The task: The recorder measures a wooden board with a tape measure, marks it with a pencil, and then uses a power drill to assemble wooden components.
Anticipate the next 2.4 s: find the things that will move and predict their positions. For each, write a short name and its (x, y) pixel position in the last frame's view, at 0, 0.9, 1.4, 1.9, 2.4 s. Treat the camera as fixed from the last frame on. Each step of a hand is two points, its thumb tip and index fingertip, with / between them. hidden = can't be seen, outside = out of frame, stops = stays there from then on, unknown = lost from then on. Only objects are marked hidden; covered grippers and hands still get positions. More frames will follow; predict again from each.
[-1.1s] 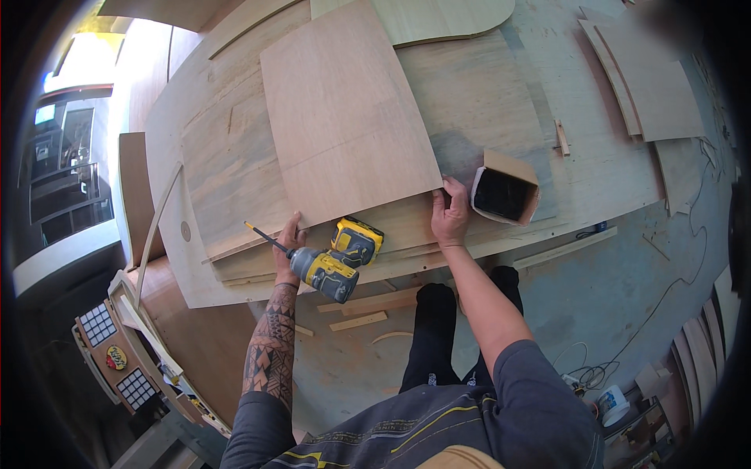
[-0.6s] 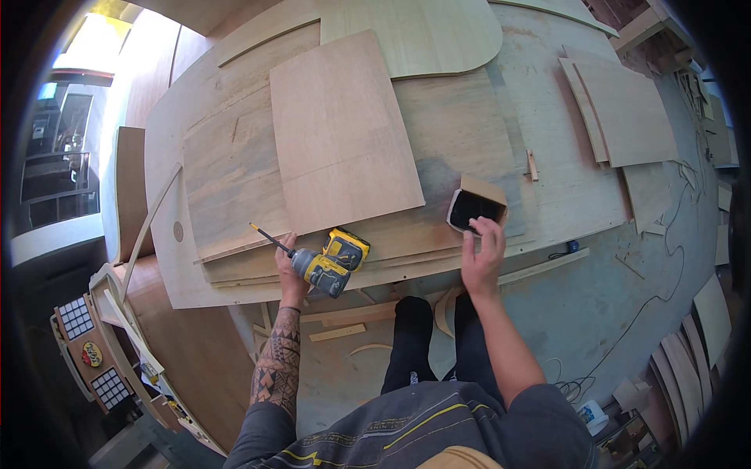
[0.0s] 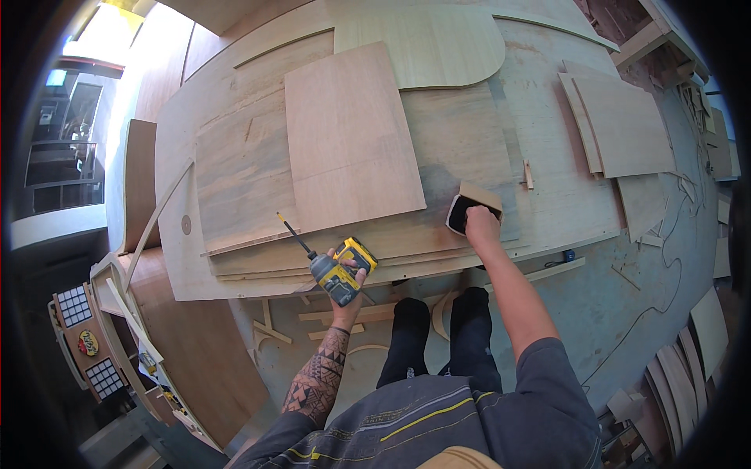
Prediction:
yellow and grey cordless drill: (338, 276) (355, 323) (348, 295) (351, 238) (368, 214)
small dark screw: hidden (447, 226) (413, 238) (408, 211) (406, 209)
left hand: (363, 273)/(333, 252) (376, 335)/(370, 327) (370, 301)/(369, 296) (371, 253)/(362, 251) (384, 235)/(375, 225)
right hand: (473, 219)/(472, 218) (454, 226)/(453, 220) (417, 231)/(412, 230) (411, 208)/(404, 207) (406, 208)/(401, 205)

